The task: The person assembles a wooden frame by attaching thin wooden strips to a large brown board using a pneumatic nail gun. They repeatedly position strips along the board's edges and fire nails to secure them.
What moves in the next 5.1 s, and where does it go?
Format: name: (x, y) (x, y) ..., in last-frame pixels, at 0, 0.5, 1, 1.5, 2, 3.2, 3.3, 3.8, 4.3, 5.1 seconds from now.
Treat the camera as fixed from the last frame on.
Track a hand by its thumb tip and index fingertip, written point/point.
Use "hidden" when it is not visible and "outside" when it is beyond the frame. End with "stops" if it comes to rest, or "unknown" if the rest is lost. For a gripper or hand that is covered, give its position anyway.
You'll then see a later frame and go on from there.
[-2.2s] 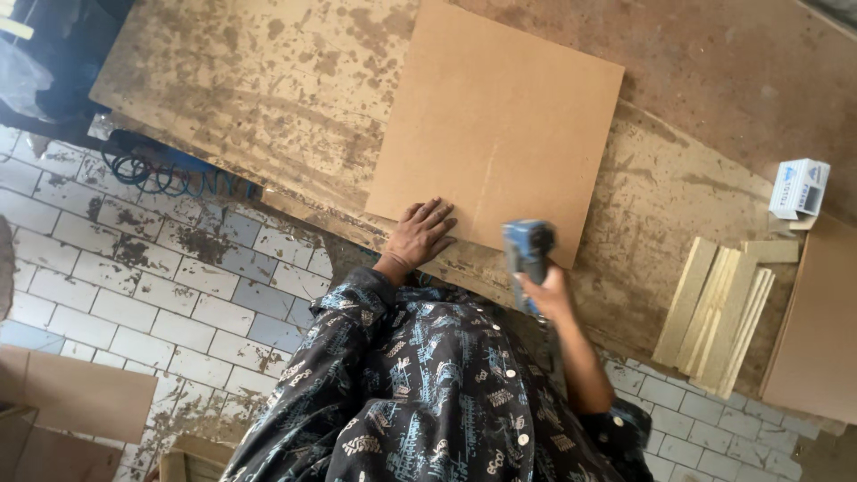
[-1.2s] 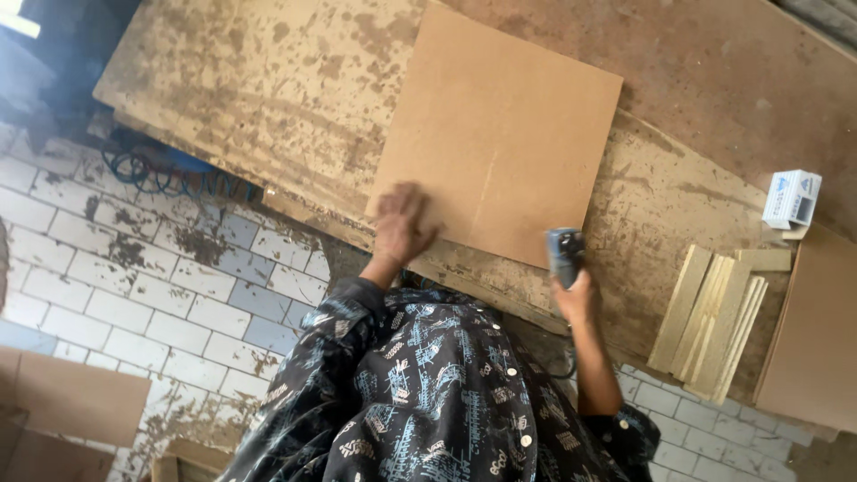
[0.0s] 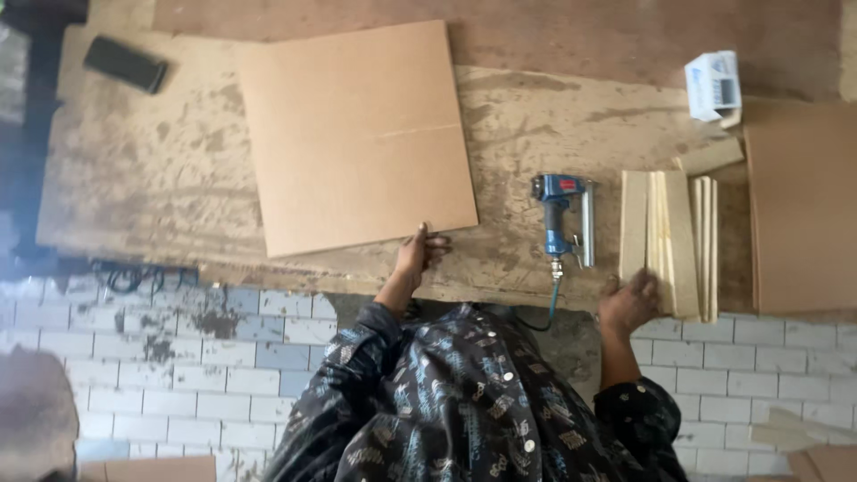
large square brown board: (359, 138) (352, 110) (371, 116) (387, 111) (385, 117) (393, 121) stops
blue pneumatic nail gun: (560, 210) (560, 210) (560, 210) (560, 210) (560, 210) (560, 210) (560, 210) (560, 210) (560, 210) (557, 192)
thin pale wooden strip: (633, 234) (444, 261) (401, 231) (417, 225) (417, 232) hidden hidden hidden hidden hidden
left hand: (419, 230)/(433, 240) (350, 212)/(355, 222) (375, 204)/(379, 216) (386, 200)/(391, 211) (362, 231)/(354, 231) (341, 234)/(321, 223) (340, 234)/(320, 223) (342, 233)/(323, 225) (341, 235)/(320, 225) (406, 236)/(392, 210)
right hand: (614, 275)/(649, 265) (505, 282)/(497, 267) (448, 239)/(437, 225) (457, 224)/(447, 216) (481, 252)/(510, 221) (484, 216)/(506, 198) (484, 216)/(506, 199) (483, 215)/(506, 199) (484, 216)/(508, 199) (568, 220)/(596, 203)

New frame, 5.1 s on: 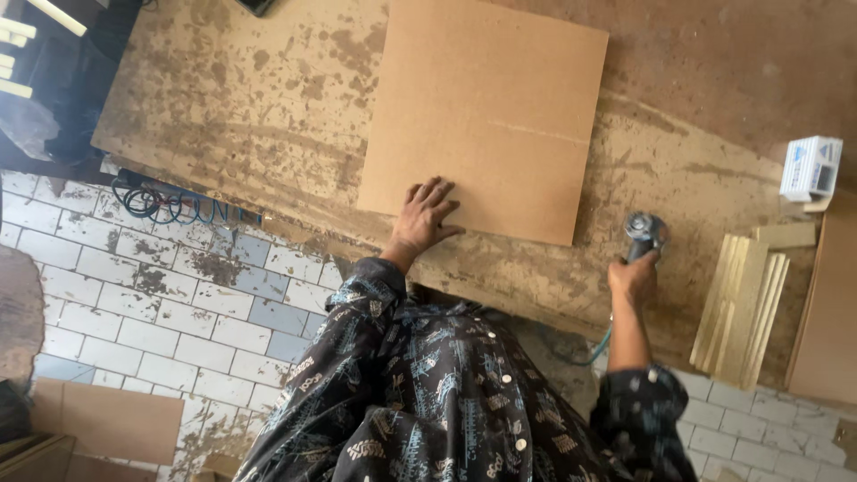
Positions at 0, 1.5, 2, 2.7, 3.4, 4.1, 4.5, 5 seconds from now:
large square brown board: (485, 118) (485, 118) (471, 124) (448, 108) (465, 107) (483, 132) (485, 132) (492, 136)
blue pneumatic nail gun: (644, 237) (595, 225) (634, 236) stops
thin pale wooden strip: (743, 309) (743, 309) (743, 309) (726, 306) (456, 237) (469, 240) (471, 239) hidden
left hand: (464, 232)/(456, 202) (411, 191)/(379, 163) (380, 175)/(380, 186) (492, 219)/(496, 231) (359, 190)/(344, 190) (392, 234)/(361, 207) (395, 231)/(363, 215) (400, 232)/(362, 214)
right hand: (618, 260)/(650, 252) (583, 244)/(606, 239) (524, 239)/(556, 225) (680, 342)/(711, 346) (504, 242)/(504, 229) (534, 261)/(556, 233) (538, 254)/(559, 239) (551, 254)/(580, 239)

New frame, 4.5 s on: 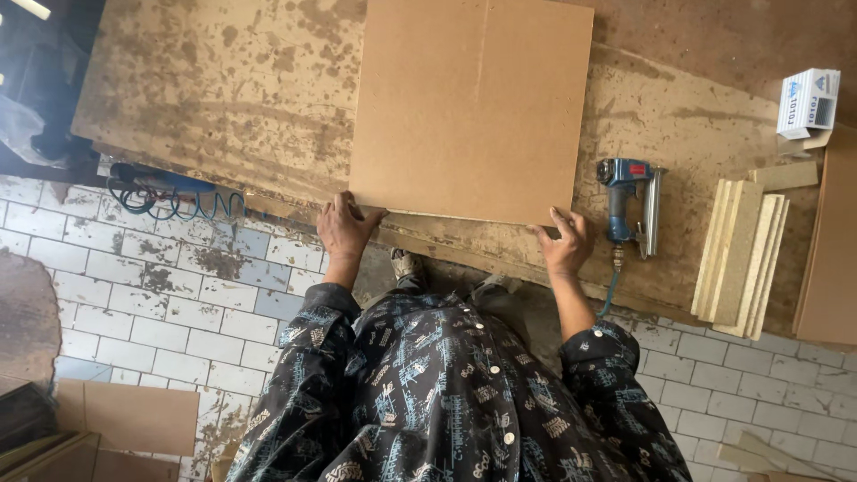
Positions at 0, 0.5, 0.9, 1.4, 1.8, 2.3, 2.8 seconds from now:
blue pneumatic nail gun: (627, 198) (627, 198) (629, 203) (501, 236) (470, 233) (525, 235) (637, 204)
left hand: (386, 215)/(352, 201) (390, 216)/(351, 200) (401, 228)/(370, 189) (404, 228)/(382, 194) (404, 227)/(383, 194) (405, 225)/(384, 193) (379, 195)/(348, 173)
right hand: (533, 232)/(554, 215) (547, 231)/(576, 214) (604, 228)/(645, 205) (503, 266)/(510, 255) (483, 260)/(491, 244) (532, 262)/(544, 252) (602, 222)/(641, 206)

